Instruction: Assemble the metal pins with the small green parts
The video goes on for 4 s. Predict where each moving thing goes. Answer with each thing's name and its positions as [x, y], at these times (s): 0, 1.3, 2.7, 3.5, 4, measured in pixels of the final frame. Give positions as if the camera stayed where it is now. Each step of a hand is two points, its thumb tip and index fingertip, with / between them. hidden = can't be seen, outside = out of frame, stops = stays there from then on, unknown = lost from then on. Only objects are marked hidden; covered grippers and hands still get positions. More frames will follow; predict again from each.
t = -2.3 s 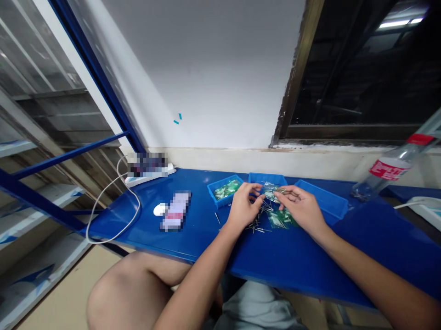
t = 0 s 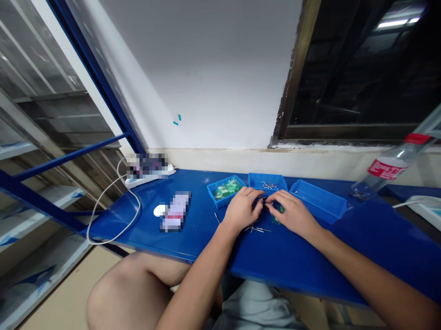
left hand: [262, 201]/[268, 195] [265, 203]/[262, 196] [267, 204]/[265, 183] [270, 199]/[268, 186] [273, 215]/[272, 204]
right hand: [269, 205]/[266, 206] [269, 200]/[269, 199] [269, 201]/[268, 202] [269, 201]/[268, 203] [274, 191]/[272, 200]

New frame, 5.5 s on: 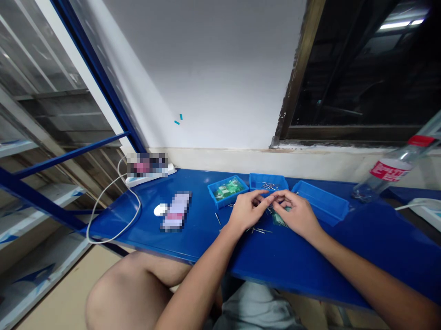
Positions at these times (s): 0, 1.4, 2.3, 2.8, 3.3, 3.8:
left hand: [274, 199]/[271, 192] [270, 197]/[262, 179] [268, 196]/[264, 181] [269, 214]/[271, 208] [262, 206]/[270, 207] [263, 200]/[269, 196]
right hand: [272, 201]/[271, 199] [269, 202]/[265, 204] [271, 198]/[268, 200] [274, 191]/[272, 202] [273, 196]/[271, 204] [269, 202]/[270, 201]

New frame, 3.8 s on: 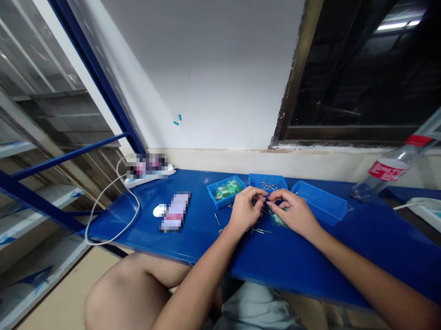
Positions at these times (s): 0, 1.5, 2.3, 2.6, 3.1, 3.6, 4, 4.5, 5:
left hand: [263, 200]/[269, 196] [266, 197]/[263, 189] [262, 191]/[266, 183] [273, 212]/[274, 204] [262, 213]/[271, 210] [263, 207]/[267, 209] [263, 200]/[268, 188] [267, 204]/[265, 182] [266, 202]/[267, 185]
right hand: [269, 202]/[269, 201] [272, 200]/[269, 204] [271, 198]/[270, 199] [277, 190]/[273, 194] [277, 189]/[273, 200] [274, 193]/[273, 203] [271, 201]/[270, 199] [273, 205]/[271, 200] [271, 200]/[271, 200]

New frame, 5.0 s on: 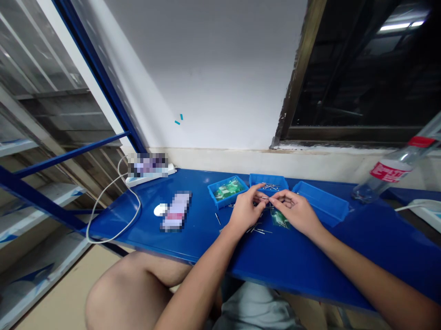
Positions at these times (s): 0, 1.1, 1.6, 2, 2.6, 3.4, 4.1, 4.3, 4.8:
left hand: [266, 202]/[268, 185] [266, 202]/[262, 183] [269, 206]/[273, 186] [270, 198]/[268, 192] [266, 196]/[268, 190] [266, 202]/[268, 191] [267, 197]/[270, 196] stops

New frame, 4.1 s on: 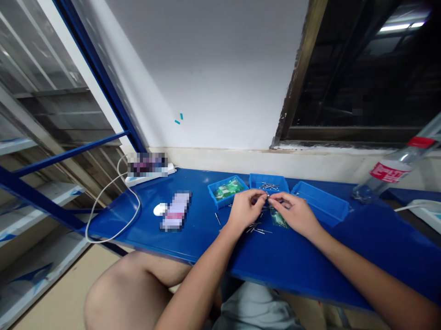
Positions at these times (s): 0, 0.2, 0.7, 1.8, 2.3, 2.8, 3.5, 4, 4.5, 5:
pile of metal pins: [258, 221] [258, 221] [258, 221] [262, 207] [262, 205] [266, 218] stops
left hand: [267, 197]/[270, 196] [274, 200]/[275, 198] [271, 197]/[273, 196] [252, 193]/[261, 189] [255, 194]/[263, 192] [259, 190]/[264, 187] [270, 198]/[272, 193] [266, 201]/[271, 195] [269, 204]/[268, 188] [266, 204]/[267, 187]
right hand: [270, 201]/[268, 201] [272, 200]/[272, 201] [270, 201]/[267, 201] [251, 240]/[236, 236] [259, 223]/[255, 225] [267, 203]/[258, 197] [273, 202]/[271, 200] [270, 203]/[270, 201] [272, 199]/[270, 192] [273, 204]/[271, 196]

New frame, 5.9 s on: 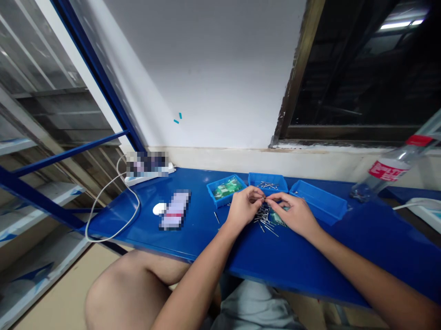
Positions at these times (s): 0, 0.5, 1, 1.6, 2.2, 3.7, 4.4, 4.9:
left hand: [264, 201]/[265, 196] [265, 210]/[264, 206] [269, 196]/[262, 187] [264, 201]/[267, 197] [256, 200]/[264, 196] [269, 199]/[270, 195] [268, 197]/[264, 192] [268, 202]/[268, 197]
right hand: [269, 202]/[267, 200] [270, 206]/[270, 207] [269, 203]/[266, 207] [274, 193]/[273, 195] [274, 200]/[271, 200] stops

